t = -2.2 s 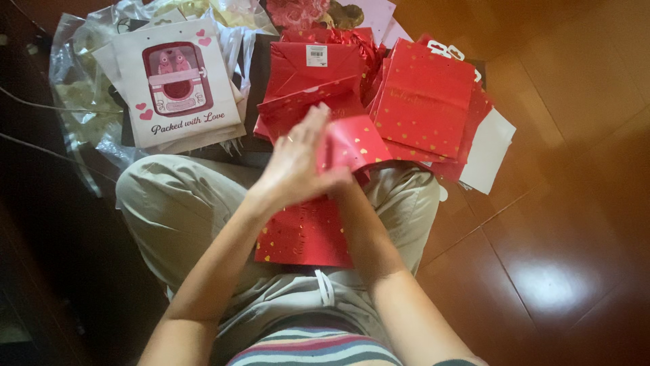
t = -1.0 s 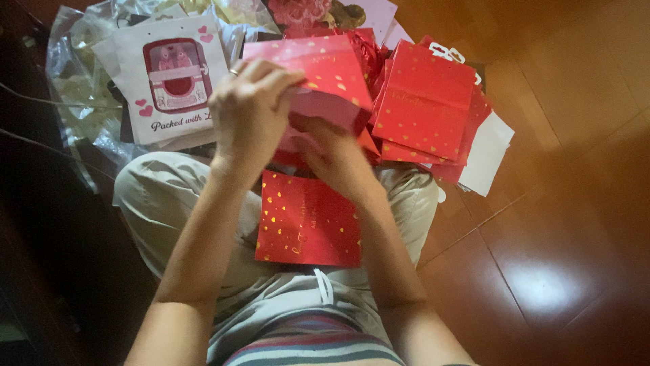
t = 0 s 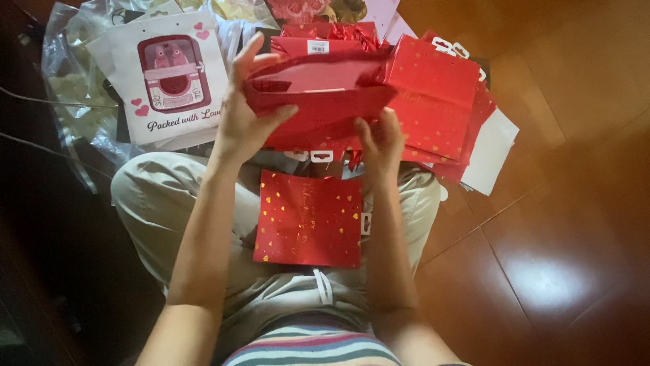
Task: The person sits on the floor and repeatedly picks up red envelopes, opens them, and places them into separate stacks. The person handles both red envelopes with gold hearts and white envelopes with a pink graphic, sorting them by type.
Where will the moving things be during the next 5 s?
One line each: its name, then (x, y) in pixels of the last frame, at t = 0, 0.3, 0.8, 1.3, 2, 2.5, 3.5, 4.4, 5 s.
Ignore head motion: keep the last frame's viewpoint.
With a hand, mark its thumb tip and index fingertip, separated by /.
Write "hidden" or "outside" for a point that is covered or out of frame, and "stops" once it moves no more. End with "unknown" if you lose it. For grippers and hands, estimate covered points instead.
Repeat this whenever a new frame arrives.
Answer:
red gift bag with gold hearts: (318, 102) (314, 91) (304, 86) (293, 85) (347, 73) (424, 92) stops
red gift bag with gold hearts: (315, 49) (315, 49) (315, 49) (315, 49) (315, 49) (315, 49) (315, 49) (296, 78) (273, 131)
left hand: (298, 113)/(256, 43) (292, 111)/(269, 72) (282, 105)/(254, 68) (269, 100)/(266, 83) (330, 125)/(332, 106) (405, 151)/(422, 139) (311, 139)/(314, 96) (303, 122)/(304, 116) (302, 166)/(308, 162)
right hand: (358, 119)/(360, 121) (343, 130)/(349, 130) (335, 119)/(361, 98) (341, 122)/(351, 108) (373, 133)/(370, 130) (444, 148)/(452, 153) (316, 130)/(321, 107) (307, 137)/(307, 129) (296, 114)/(295, 110)

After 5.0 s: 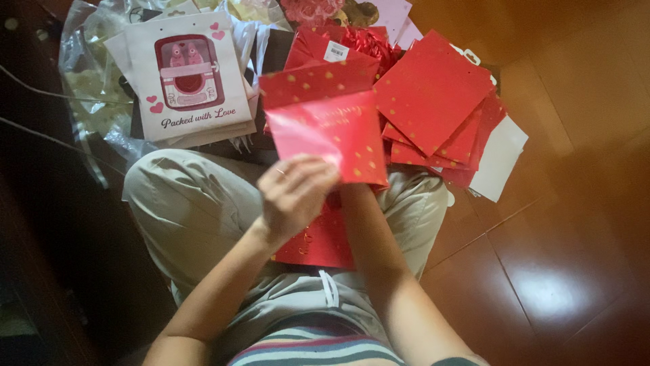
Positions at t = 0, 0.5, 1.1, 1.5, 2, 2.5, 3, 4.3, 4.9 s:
red gift bag with gold hearts: (325, 127) (321, 101) (323, 99) (322, 100) (343, 104) (404, 87) (420, 106) (311, 98) (305, 97)
white cardboard insert: hidden hidden hidden hidden (365, 149) (494, 157) (493, 160) (500, 182) (500, 182)
left hand: (324, 167)/(331, 164) (321, 81)/(317, 76) (317, 85)/(316, 80) (322, 97)/(324, 91) (327, 84)/(327, 73) (410, 97)/(417, 93) (425, 110)/(436, 103) (275, 114)/(255, 84) (275, 115)/(258, 95)
right hand: (312, 119)/(311, 115) (307, 115)/(306, 110) (310, 122)/(308, 116) (308, 126)/(305, 119) (385, 163)/(396, 170) (511, 183)/(494, 187) (467, 173)/(490, 161) (338, 124)/(353, 99) (349, 133)/(362, 115)

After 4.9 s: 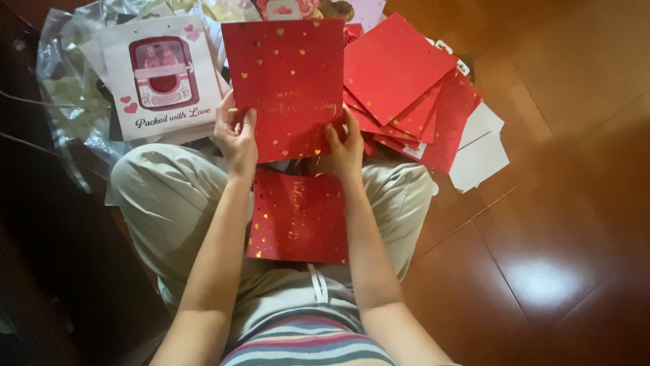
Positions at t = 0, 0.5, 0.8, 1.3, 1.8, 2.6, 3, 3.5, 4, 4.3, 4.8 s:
red gift bag with gold hearts: (285, 89) (277, 87) (257, 84) (259, 99) (242, 114) (317, 101) (419, 89) (399, 84) stops
red gift bag with gold hearts: (304, 87) (304, 87) (304, 87) (304, 87) (304, 87) (304, 87) (304, 87) (304, 87) (288, 93) (291, 91) (270, 84)
left hand: (254, 107)/(235, 87) (242, 115)/(236, 106) (229, 118)/(239, 114) (228, 120)/(242, 114) (216, 121)/(233, 102) (261, 127)/(244, 103) (292, 145)/(293, 121) (289, 154)/(291, 124) (290, 157)/(288, 126) (282, 138)/(279, 129) (283, 118)/(282, 122)
right hand: (329, 122)/(341, 104) (329, 131)/(349, 114) (303, 151)/(323, 127) (309, 163)/(328, 127) (317, 175)/(321, 141) (346, 146)/(352, 130) (442, 126)/(475, 113) (341, 97)/(357, 68) (351, 96)/(358, 80) (325, 123)/(323, 112) (300, 146)/(299, 132)

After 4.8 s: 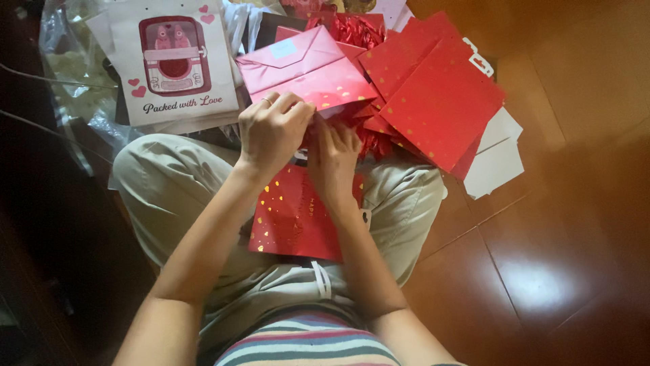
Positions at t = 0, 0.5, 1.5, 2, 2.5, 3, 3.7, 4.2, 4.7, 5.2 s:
red gift bag with gold hearts: (307, 81) (328, 125) (327, 121) (331, 111) (325, 95) (328, 92) (320, 88) (324, 73) (441, 104) (479, 117)
white cardboard insert: hidden hidden hidden hidden hidden hidden hidden (348, 119) (451, 158) (506, 170)
left hand: (307, 112)/(305, 116) (328, 159)/(324, 148) (335, 152)/(319, 86) (319, 75)/(317, 73) (337, 109)/(340, 102) (340, 121)/(347, 110) (329, 91)/(327, 83) (324, 70)/(322, 62) (387, 104)/(417, 96) (435, 145)/(451, 142)
right hand: (319, 141)/(319, 126) (330, 126)/(318, 120) (320, 121)/(321, 108) (309, 114)/(302, 106) (324, 116)/(330, 99) (338, 100)/(348, 91) (311, 104)/(318, 86) (348, 151)/(354, 137) (470, 178)/(463, 180) (531, 185)/(528, 178)

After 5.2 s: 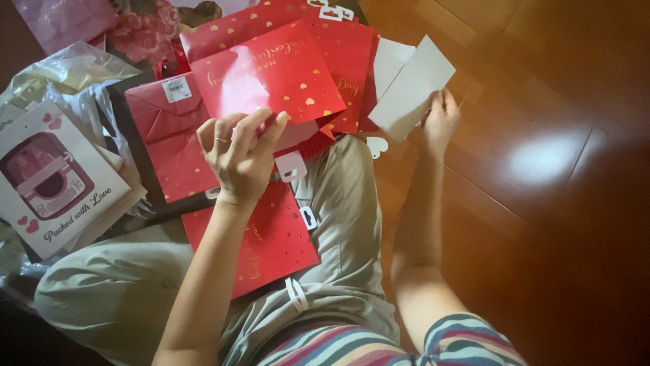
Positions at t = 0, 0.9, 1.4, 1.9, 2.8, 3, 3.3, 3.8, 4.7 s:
red gift bag with gold hearts: (269, 86) (119, 178) (115, 199) (108, 168) (118, 147) (90, 145) (72, 153) outside outside
white cardboard insert: (411, 87) (368, 104) stops
left hand: (275, 126)/(283, 117) (152, 152)/(163, 141) outside/(13, 138) (106, 195)/(87, 145) (136, 164)/(133, 165) (129, 169)/(121, 168) (119, 173)/(113, 166) (123, 153)/(118, 139) (124, 153)/(123, 156)
right hand: (438, 89)/(434, 83) (256, 170)/(267, 81) (243, 184)/(217, 120) (225, 137)/(229, 94) (219, 150)/(221, 135) (224, 152)/(222, 141) (218, 157)/(211, 142) (206, 161)/(196, 159) (217, 162)/(213, 142)

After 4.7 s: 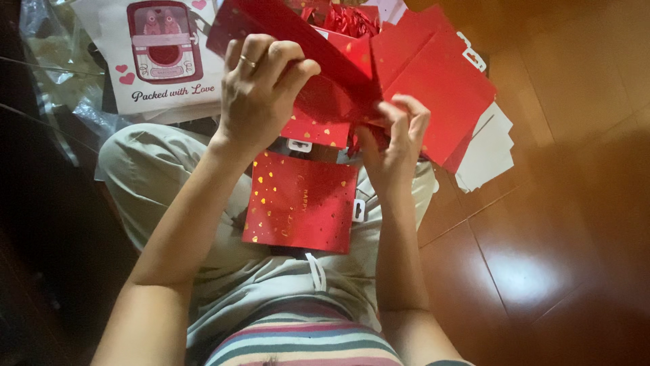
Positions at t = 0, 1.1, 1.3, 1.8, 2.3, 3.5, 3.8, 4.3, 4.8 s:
red gift bag with gold hearts: (310, 61) (316, 89) (311, 90) (410, 77) (446, 102) stops
red gift bag with gold hearts: (315, 122) (315, 122) (315, 122) (315, 122) (315, 122) (321, 91) (326, 88) (323, 80) (342, 87)
left hand: (307, 73)/(305, 74) (292, 120)/(236, 94) (286, 121)/(249, 93) (309, 119)/(305, 95) (304, 147)/(307, 111) (324, 128)/(330, 124) (326, 61)/(330, 64) (344, 76)/(348, 80) (327, 61)/(329, 56)
right hand: (359, 125)/(374, 108) (373, 134)/(369, 132) (365, 136)/(365, 130) (429, 135)/(438, 122) (460, 136)/(473, 125) (306, 121)/(308, 114) (303, 81)/(304, 68) (302, 75)/(298, 67) (296, 81)/(300, 69)

